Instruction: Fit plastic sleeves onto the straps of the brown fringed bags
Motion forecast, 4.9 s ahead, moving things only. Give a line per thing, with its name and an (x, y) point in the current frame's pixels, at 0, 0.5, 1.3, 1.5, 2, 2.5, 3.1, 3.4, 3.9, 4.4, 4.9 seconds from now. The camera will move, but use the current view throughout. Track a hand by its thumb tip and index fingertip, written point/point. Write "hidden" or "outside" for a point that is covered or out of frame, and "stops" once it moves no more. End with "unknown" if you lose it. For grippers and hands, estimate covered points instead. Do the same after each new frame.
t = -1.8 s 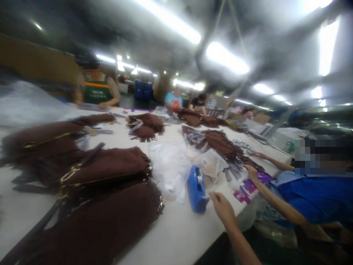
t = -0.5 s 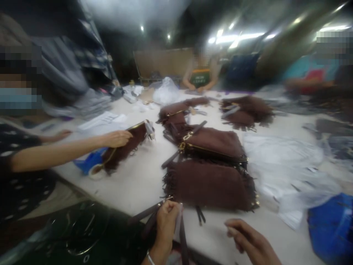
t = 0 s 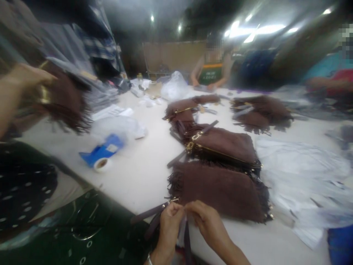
clear plastic sleeve: (182, 230) (182, 231) (184, 230) (184, 230) (185, 226) (188, 228) (190, 226) (191, 226) (194, 227) stops
brown bag strap: (188, 241) (183, 240) (184, 240) (184, 241) (187, 244) (189, 248) (193, 247) (193, 246) hidden hidden hidden
left hand: (185, 208)/(184, 212) (185, 211)/(185, 211) (182, 206)/(185, 211) (183, 208)/(185, 211) (185, 209)/(185, 213) (186, 211)/(186, 212) (183, 213)/(185, 215) (186, 214)/(186, 218) (188, 216)/(189, 220) (189, 217)/(187, 224) (188, 214)/(188, 219)
right hand: (196, 214)/(186, 215) (194, 211)/(184, 212) (191, 207)/(190, 203) (190, 209)/(191, 215) (185, 223)/(185, 214) (188, 218)/(185, 214) (191, 216)/(186, 216) (191, 216)/(186, 216) (194, 218)/(189, 215) (192, 220)/(191, 220) (192, 220)/(190, 223)

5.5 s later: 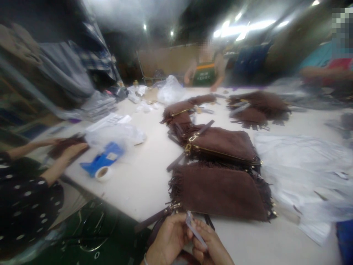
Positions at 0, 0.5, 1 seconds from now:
right hand: (192, 223)/(192, 226) (193, 224)/(192, 222) (192, 233)/(189, 234)

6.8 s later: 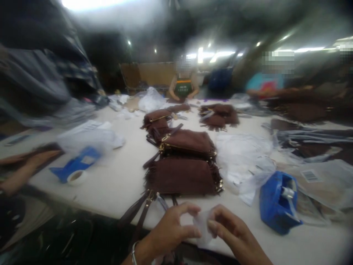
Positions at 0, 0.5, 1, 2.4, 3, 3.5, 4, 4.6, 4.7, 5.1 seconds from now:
clear plastic sleeve: (203, 227) (182, 237) (172, 241) (137, 229) (113, 253) (106, 259) (109, 256) (123, 250) (126, 245) (116, 251)
brown bag strap: (142, 219) (142, 219) (142, 219) (142, 219) (137, 219) (128, 228) (129, 225) (138, 219) (138, 217) (134, 222)
left hand: (200, 233)/(199, 211) (181, 238)/(175, 246) (178, 238)/(171, 238) (131, 227)/(130, 241) (111, 244)/(111, 257) (104, 250)/(106, 260) (108, 249)/(109, 260) (124, 239)/(129, 242) (128, 235)/(131, 239) (121, 239)/(120, 247)
right hand: (212, 222)/(212, 227) (190, 230)/(192, 220) (179, 232)/(183, 224) (153, 219)/(153, 217) (138, 208)/(141, 211) (126, 217)/(131, 214) (126, 215)/(132, 213) (129, 219)/(134, 215) (128, 223)/(132, 219) (145, 199)/(145, 203)

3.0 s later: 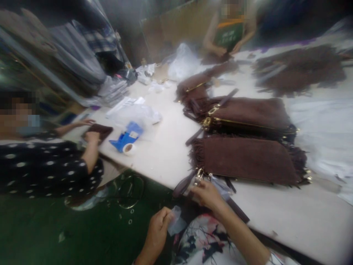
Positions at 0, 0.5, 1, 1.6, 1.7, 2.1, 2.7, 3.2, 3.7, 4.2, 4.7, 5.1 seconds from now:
clear plastic sleeve: (176, 221) (170, 223) (173, 222) (185, 221) (187, 219) (179, 221) (191, 212) (197, 198) (202, 193) (159, 194) stops
brown bag strap: (190, 195) (185, 203) (185, 200) (192, 197) (193, 195) (189, 198) (193, 203) (196, 198) (195, 188) (170, 193) stops
left hand: (172, 213)/(173, 222) (168, 216)/(170, 223) (171, 217)/(173, 225) (185, 214)/(188, 215) (188, 211)/(190, 213) (182, 212)/(181, 217) (198, 194)/(198, 198) (204, 181)/(202, 185) (197, 180)/(196, 185) (196, 187)/(198, 188) stops
right hand: (191, 186)/(194, 189) (185, 195)/(186, 191) (184, 194)/(187, 190) (187, 197)/(188, 192) (186, 200)/(188, 196) (199, 180)/(198, 183) (201, 182)/(200, 185) (205, 182)/(203, 185) (213, 183)/(210, 187) (216, 167)/(213, 168) (202, 170)/(198, 175) (201, 165)/(201, 168)

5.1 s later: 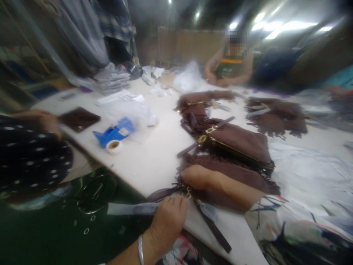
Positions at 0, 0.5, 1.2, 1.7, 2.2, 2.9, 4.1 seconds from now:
clear plastic sleeve: (137, 209) (136, 213) (184, 215) (178, 218) (176, 219) (180, 213) (181, 211)
brown bag strap: (150, 208) (150, 212) (179, 218) (175, 220) (175, 220) (179, 215) (181, 211)
left hand: (180, 207)/(184, 209) (182, 210)/(186, 211) (188, 200)/(185, 203) (187, 204)/(182, 205) (185, 201)/(181, 203) (188, 199)/(182, 202) (191, 196)/(185, 200)
right hand: (189, 182)/(189, 184) (191, 187)/(185, 190) (191, 215)/(187, 214) (191, 210)/(188, 202) (197, 203)/(191, 205) (198, 203)/(194, 209) (201, 197)/(194, 208)

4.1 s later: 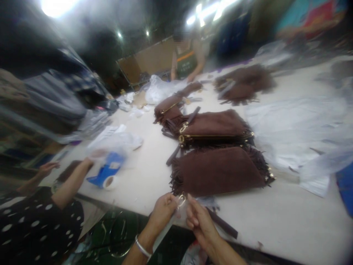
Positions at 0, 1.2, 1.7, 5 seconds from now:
clear plastic sleeve: (175, 218) (173, 225) (178, 230) (176, 234)
brown bag strap: (175, 218) (175, 219) (177, 228) (177, 230)
left hand: (181, 199)/(178, 205) (184, 191)/(183, 196) (175, 200)/(180, 201) (185, 205)/(183, 207)
right hand: (190, 196)/(189, 208) (186, 202)/(186, 210) (182, 205)/(183, 210) (297, 220)/(292, 214)

